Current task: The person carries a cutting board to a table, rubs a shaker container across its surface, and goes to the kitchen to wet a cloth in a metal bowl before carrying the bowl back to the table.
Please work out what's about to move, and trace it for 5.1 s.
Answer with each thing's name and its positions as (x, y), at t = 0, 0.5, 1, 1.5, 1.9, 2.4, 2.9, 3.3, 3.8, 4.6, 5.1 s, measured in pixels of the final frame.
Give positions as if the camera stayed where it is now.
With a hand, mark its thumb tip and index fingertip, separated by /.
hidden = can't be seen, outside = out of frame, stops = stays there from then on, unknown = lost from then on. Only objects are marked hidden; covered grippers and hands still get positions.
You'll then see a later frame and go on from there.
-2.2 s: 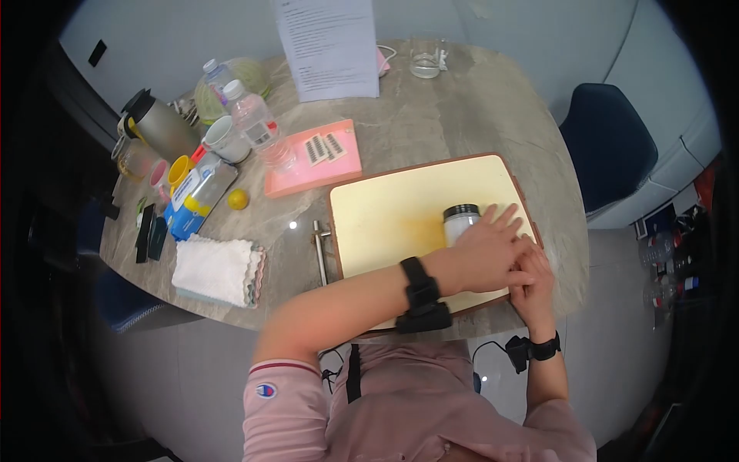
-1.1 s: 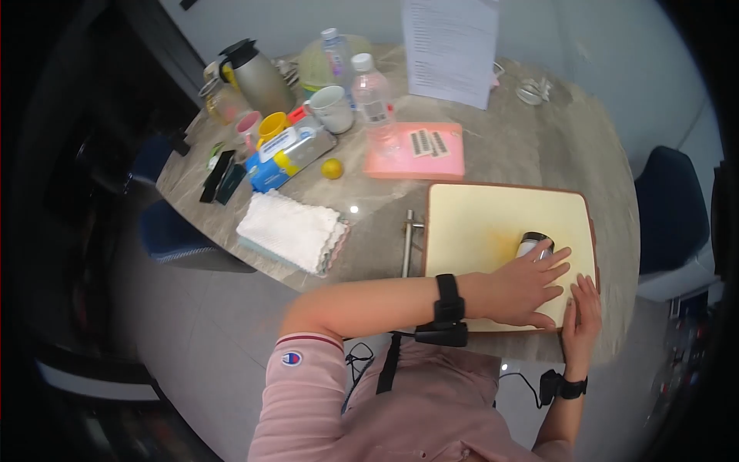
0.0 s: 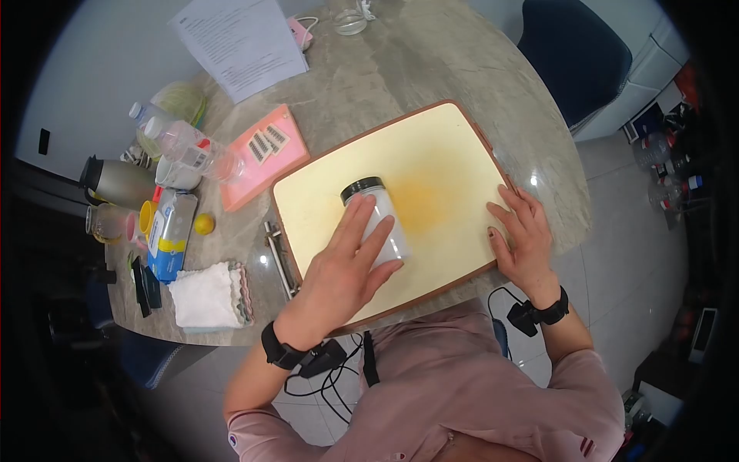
white shaker jar with black lid: (375, 222) (420, 179) (361, 239) (351, 230) (373, 216) (375, 216) (383, 239) (374, 219) stops
blue and silver wet wipes pack: (172, 234) (172, 234) (172, 234) (176, 223) (179, 223) (159, 220) (261, 200) (338, 97) (333, 97) (333, 97) (328, 87)
white cloth: (207, 297) (207, 297) (207, 297) (207, 297) (207, 297) (207, 297) (207, 297) (207, 297) (198, 297) (223, 237) (218, 238)
folded teal and pink cloths: (241, 295) (241, 295) (241, 295) (241, 295) (241, 295) (241, 295) (241, 295) (241, 295) (238, 298) (209, 284) (211, 284)
left hand: (391, 270)/(392, 222) (512, 197)/(497, 157) (332, 251)/(316, 204) (178, 246)/(148, 222) (184, 247)/(154, 214) (163, 250)/(137, 230) (210, 215)/(217, 151) (323, 89)/(346, 68) (226, 314)/(201, 274) (292, 226)/(267, 196) (337, 129)/(321, 94)
right hand: (494, 232)/(494, 208) (491, 233)/(490, 206) (495, 231)/(493, 199) (371, 284)/(348, 253) (399, 255)/(383, 224) (396, 261)/(382, 227) (393, 266)/(376, 229) (395, 267)/(380, 231) (402, 264)/(377, 231) (395, 265)/(374, 231) (394, 266)/(377, 233)

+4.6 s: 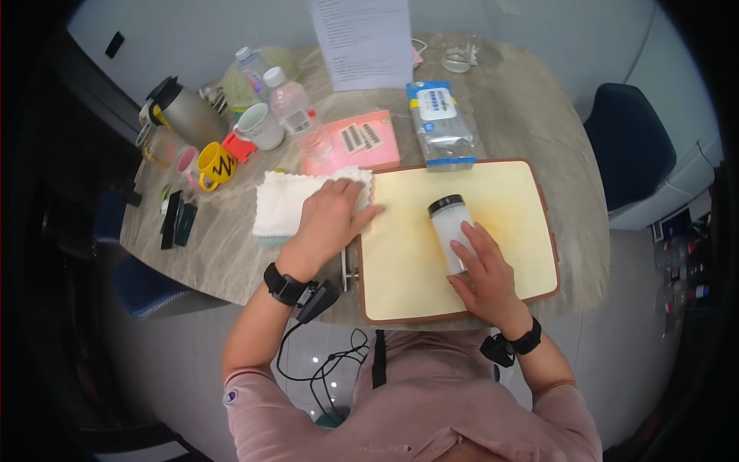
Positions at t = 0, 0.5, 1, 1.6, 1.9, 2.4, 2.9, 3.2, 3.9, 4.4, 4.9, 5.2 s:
white shaker jar with black lid: (454, 233) (454, 234) (454, 234) (450, 235) (430, 239) (462, 243) (410, 229) (423, 239) (419, 231) (434, 237) stops
white cloth: (308, 203) (308, 201) (308, 200) (290, 212) stops
folded teal and pink cloths: (277, 240) (283, 240) (274, 237) (311, 229) stops
left hand: (378, 217)/(363, 183) (433, 151)/(431, 116) (339, 233)/(333, 193) (277, 251)/(284, 218) (386, 286)/(389, 251) (405, 288)/(409, 258) (388, 284)/(392, 267) (311, 236)/(303, 216) (295, 241)/(298, 217) (292, 236)/(292, 215) stops
right hand: (455, 278)/(454, 243) (454, 278)/(455, 245) (455, 280)/(452, 248) (452, 282)/(451, 248) (424, 288)/(425, 247) (471, 291)/(466, 251) (391, 300)/(378, 256) (416, 293)/(401, 249) (401, 309)/(395, 257) (423, 283)/(420, 245) (466, 296)/(473, 254) (506, 292)/(512, 263)

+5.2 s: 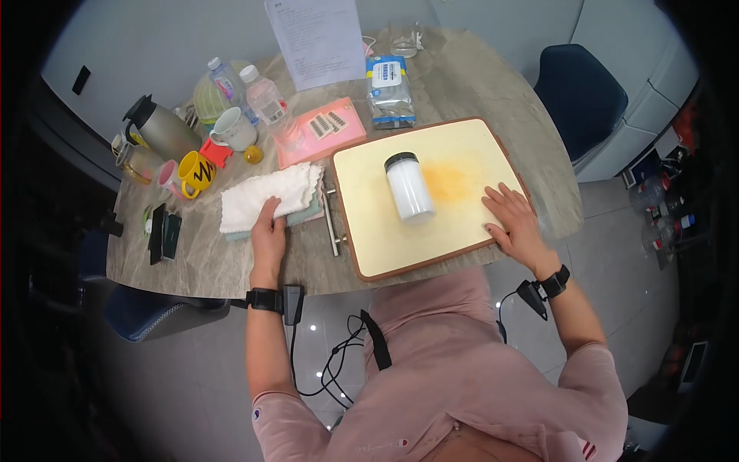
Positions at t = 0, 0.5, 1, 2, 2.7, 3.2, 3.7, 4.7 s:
white cloth: (269, 198) (263, 194) (260, 198) (354, 174) hidden hidden hidden hidden
left hand: (280, 217)/(277, 198) (270, 215)/(269, 210) (273, 218)/(273, 210) (327, 157)/(341, 161) unknown
right hand: (487, 227)/(485, 200) (489, 233)/(483, 204) (490, 245)/(481, 215) (543, 228)/(536, 222) (709, 296)/(701, 289) unknown

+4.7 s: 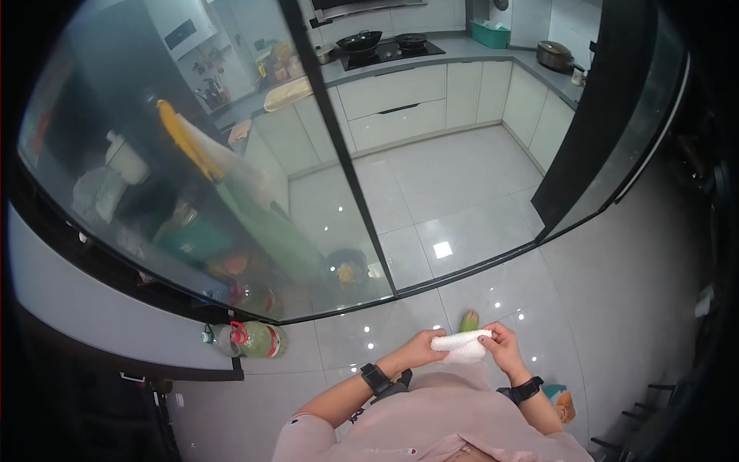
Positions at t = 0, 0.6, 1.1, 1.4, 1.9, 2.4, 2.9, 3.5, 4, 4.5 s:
white cloth: (462, 345) (435, 203) (386, 135) (373, 129) (371, 96) (379, 91) (384, 97) (382, 94) stops
dish rack drawer: (398, 122) (398, 122) (398, 122) (398, 122) (398, 122) (398, 122) (398, 122) (396, 103) (407, 115) (410, 112)
left hand: (449, 355)/(449, 345) (426, 200)/(429, 197) (373, 126)/(379, 134) (359, 123)/(364, 130) (360, 93)/(361, 98) (370, 89)/(369, 94) (375, 95)/(374, 100) (374, 91)/(374, 97) stops
right hand: (479, 337)/(480, 332) (488, 185)/(488, 187) (452, 136)/(454, 138) (432, 114)/(433, 116) (410, 86)/(410, 92) (408, 71)/(405, 81) (405, 70)/(405, 76) (411, 75)/(407, 78) (419, 89)/(420, 93) (423, 93)/(423, 98)

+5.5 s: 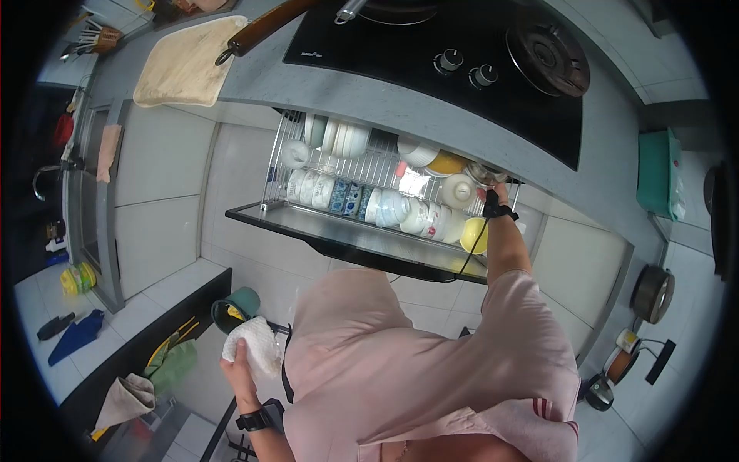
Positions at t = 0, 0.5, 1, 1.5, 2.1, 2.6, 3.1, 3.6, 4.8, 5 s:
white cloth: (254, 345) (256, 334) (262, 319) (262, 315) (253, 322) (195, 301) (92, 273) (78, 240) (68, 211) (68, 213)
dish rack drawer: (369, 252) (369, 252) (369, 252) (369, 252) (394, 198) (419, 166) stops
stainless steel bowl: (486, 174) (486, 173) (483, 166) (479, 204) (444, 277) (371, 234) (88, 249) (52, 233) (52, 205) (51, 207)
left hand: (240, 340)/(242, 336) (243, 327)/(245, 323) (250, 313)/(250, 309) (251, 306)/(252, 300) (240, 316)/(244, 309) (189, 301)/(190, 293) (85, 277)/(89, 266) (75, 245)/(76, 243) (65, 217)/(67, 218) (65, 218)/(67, 219)
right hand: (487, 178)/(486, 177) (494, 181)/(492, 183) (488, 181)/(486, 185) (504, 223)/(505, 227) (463, 270)/(460, 269) (418, 203)/(421, 223) (119, 238)/(114, 229) (70, 218)/(65, 217) (76, 161)/(73, 158) (72, 165)/(70, 160)

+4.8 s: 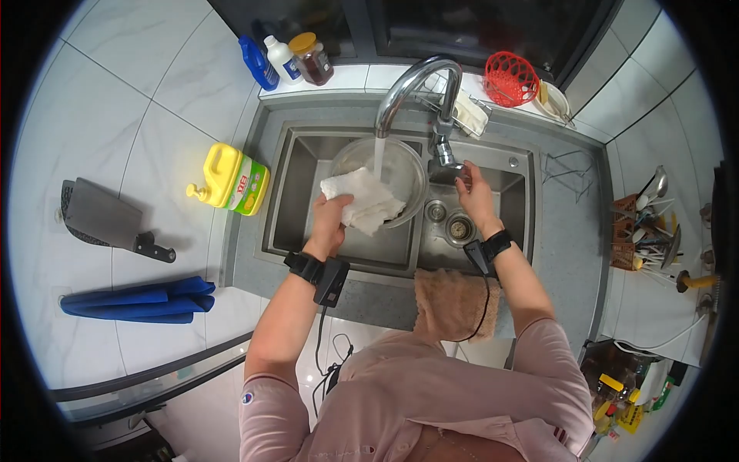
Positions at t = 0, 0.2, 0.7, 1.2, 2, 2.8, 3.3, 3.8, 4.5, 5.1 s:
white cloth: (364, 200) (360, 203) (375, 189) (315, 297) outside outside outside (182, 453) (153, 434) (132, 417)
stainless steel bowl: (379, 181) (375, 184) (388, 174) (326, 283) outside outside outside (183, 451) (154, 434) (132, 418)
chrome faucet handle: (453, 167) (450, 163) (449, 160) (437, 158) hidden hidden hidden hidden hidden hidden
left hand: (350, 196)/(346, 183) (349, 199)/(344, 187) (361, 186)/(358, 176) (303, 300)/(296, 280) outside outside outside (184, 459)/(187, 455) (155, 442)/(158, 438) (134, 423)/(137, 420)
right hand: (458, 179)/(464, 162) (454, 180)/(463, 160) (451, 166)/(455, 152) (446, 181)/(445, 171) outside outside outside (182, 451)/(182, 453) (154, 432)/(152, 434) (128, 412)/(124, 408)

